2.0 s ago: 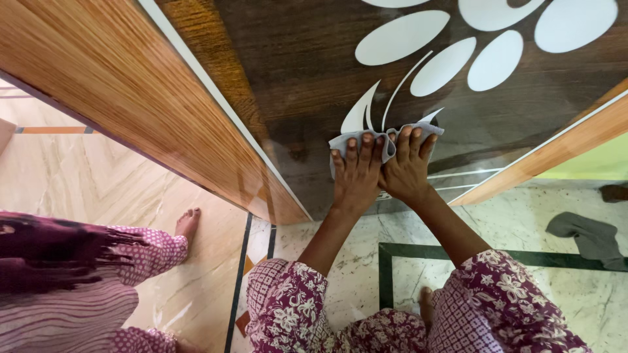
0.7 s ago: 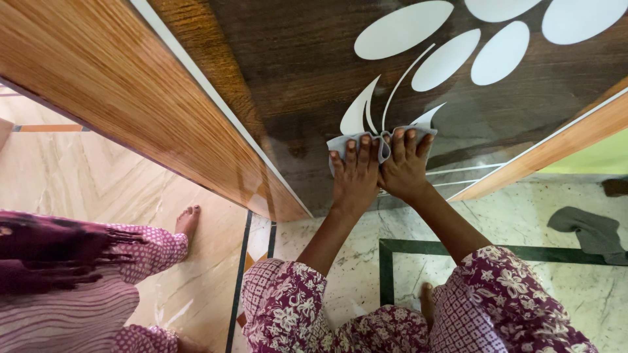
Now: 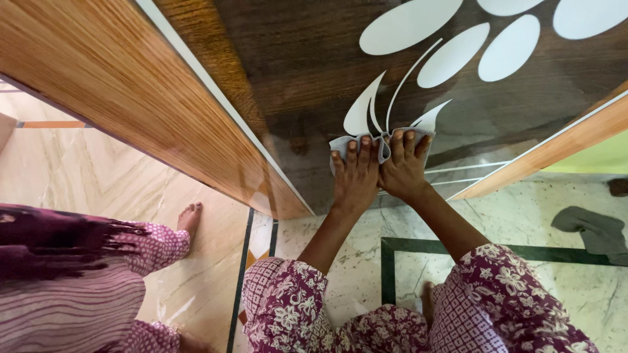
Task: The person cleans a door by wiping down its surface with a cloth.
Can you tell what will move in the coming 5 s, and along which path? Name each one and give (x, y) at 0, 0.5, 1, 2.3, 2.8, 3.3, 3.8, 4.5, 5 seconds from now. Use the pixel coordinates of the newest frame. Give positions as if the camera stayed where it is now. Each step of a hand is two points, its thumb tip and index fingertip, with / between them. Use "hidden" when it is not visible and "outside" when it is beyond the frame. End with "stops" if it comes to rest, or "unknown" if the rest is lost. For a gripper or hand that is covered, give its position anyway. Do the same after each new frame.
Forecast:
light grey cleaning cloth: (384, 147) (380, 146) (380, 149) (381, 138) (380, 134) (371, 143) (382, 137) (376, 136) (330, 133)
left hand: (376, 162)/(375, 138) (376, 161)/(373, 137) (374, 162)/(373, 138) (375, 151)/(376, 132) (373, 151)/(365, 124) (369, 154)/(362, 134) (374, 151)/(375, 128) (369, 151)/(371, 127) (336, 148)/(320, 117)
right hand: (375, 157)/(386, 133) (373, 158)/(381, 133) (372, 160)/(381, 135) (370, 155)/(392, 127) (372, 150)/(395, 122) (372, 157)/(380, 130) (376, 152)/(390, 125) (370, 151)/(381, 122) (336, 155)/(336, 122)

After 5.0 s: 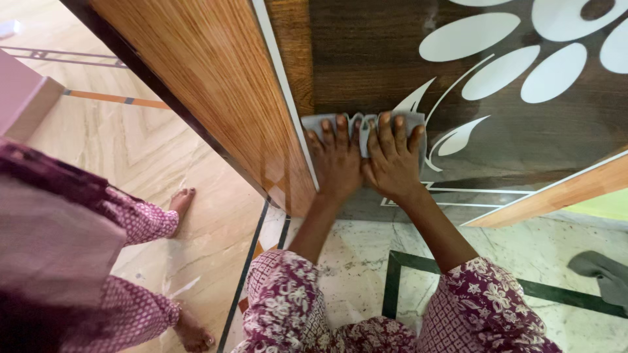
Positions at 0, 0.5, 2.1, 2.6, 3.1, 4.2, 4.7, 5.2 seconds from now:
light grey cleaning cloth: (364, 134) (390, 139) outside outside outside outside (584, 94) (388, 141)
left hand: (366, 150)/(356, 118) (385, 164)/(380, 133) (385, 10)/outside outside outside outside (526, 118)/(572, 80) (386, 161)/(376, 136)
right hand: (367, 155)/(372, 124) (388, 159)/(407, 131) outside outside unknown

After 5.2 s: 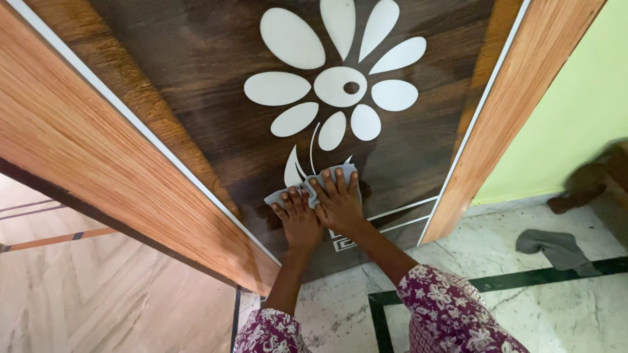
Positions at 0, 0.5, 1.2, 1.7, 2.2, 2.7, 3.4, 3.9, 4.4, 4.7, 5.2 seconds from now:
light grey cleaning cloth: (312, 190) (319, 195) (338, 181) (355, 190) (362, 191) (363, 182) (323, 178) (300, 190) (369, 189) (391, 189) (382, 165)
left hand: (319, 208)/(304, 189) (326, 213)/(314, 196) (336, 202)/(333, 182) (351, 206)/(352, 187) (360, 209)/(358, 190) (358, 200)/(359, 179) (319, 198)/(312, 177) (309, 204)/(289, 186) (363, 201)/(366, 181) (385, 204)/(393, 181) (357, 187)/(359, 167)
right hand: (317, 202)/(314, 178) (323, 205)/(317, 185) (336, 191)/(339, 167) (348, 196)/(359, 174) (358, 197)/(368, 176) (356, 189)/(369, 167) (317, 191)/(331, 165) (302, 196)/(295, 177) (364, 194)/(392, 177) (397, 187)/(422, 185) (373, 164)/(421, 156)

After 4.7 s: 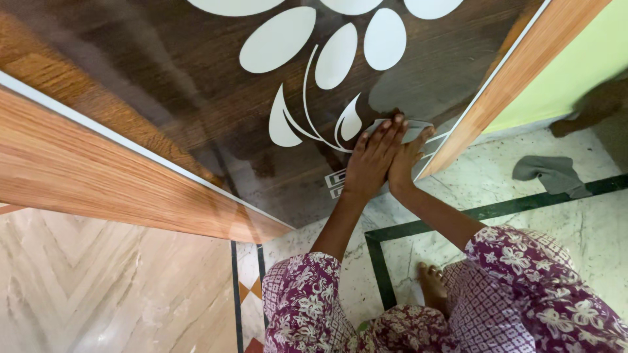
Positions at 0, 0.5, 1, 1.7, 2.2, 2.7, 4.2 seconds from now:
light grey cleaning cloth: (397, 132) (394, 106) (300, 126) (382, 118) (340, 137) (324, 163) (298, 150)
left hand: (392, 150)/(403, 124) (362, 134)/(366, 110) (288, 154)/(248, 137) (373, 147)/(373, 121) (336, 177)/(326, 144) (308, 195)/(300, 171) (295, 170)/(282, 154)
right hand: (404, 130)/(431, 125) (384, 106)/(445, 92) (304, 142)/(320, 99) (381, 125)/(396, 95) (342, 144)/(348, 109) (336, 172)/(327, 142) (312, 163)/(310, 138)

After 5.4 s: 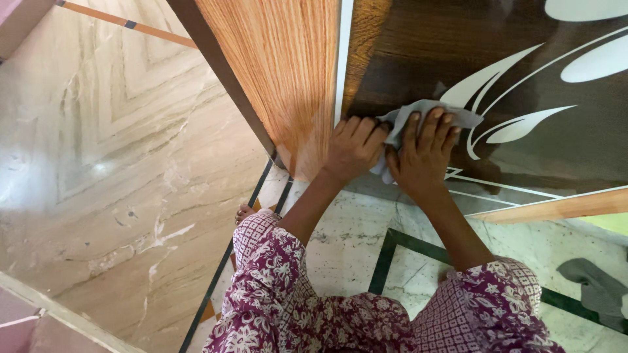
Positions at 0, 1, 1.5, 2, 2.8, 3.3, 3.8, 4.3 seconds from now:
light grey cleaning cloth: (412, 127) (459, 136) (554, 149) (540, 83) (437, 46) outside outside (373, 29)
left hand: (383, 143)/(385, 133) (346, 123)/(350, 150) (357, 150)/(347, 157) (340, 101)/(256, 83) (319, 117)/(228, 97) (317, 124)/(226, 109) (296, 121)/(233, 106) (339, 144)/(298, 108)
right hand: (392, 150)/(413, 122) (444, 143)/(492, 113) (528, 136)/(611, 111) (527, 60)/(621, 12) (399, 64)/outside outside outside (338, 58)/outside

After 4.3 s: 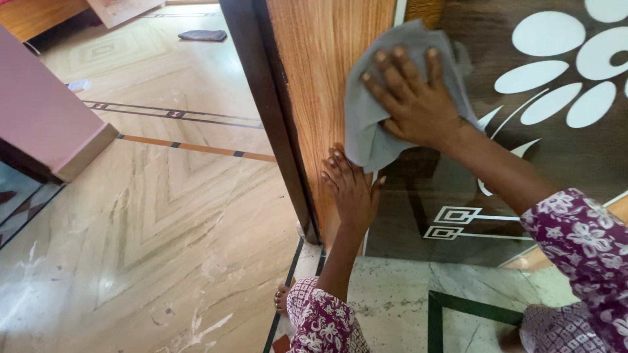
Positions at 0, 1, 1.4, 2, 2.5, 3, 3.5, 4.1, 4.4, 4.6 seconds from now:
light grey cleaning cloth: (402, 96) (533, 161) (433, 181) (432, 164) (430, 166) (426, 174) (421, 177) (431, 175) (431, 177) (441, 169)
left hand: (382, 178)/(348, 156) (447, 228)/(452, 200) (463, 216)/(458, 199) (436, 176)/(446, 160) (434, 181)/(439, 160) (430, 187)/(435, 170) (425, 194)/(423, 172) (428, 195)/(431, 177) (431, 193)/(432, 173) (434, 186)/(439, 168)
right hand: (380, 116)/(370, 73) (540, 136)/(575, 122) (431, 189)/(428, 171) (442, 181)/(455, 162) (441, 184)/(447, 164) (432, 188)/(442, 170) (434, 192)/(438, 175) (434, 194)/(443, 176) (438, 192)/(444, 173) (454, 185)/(464, 165)

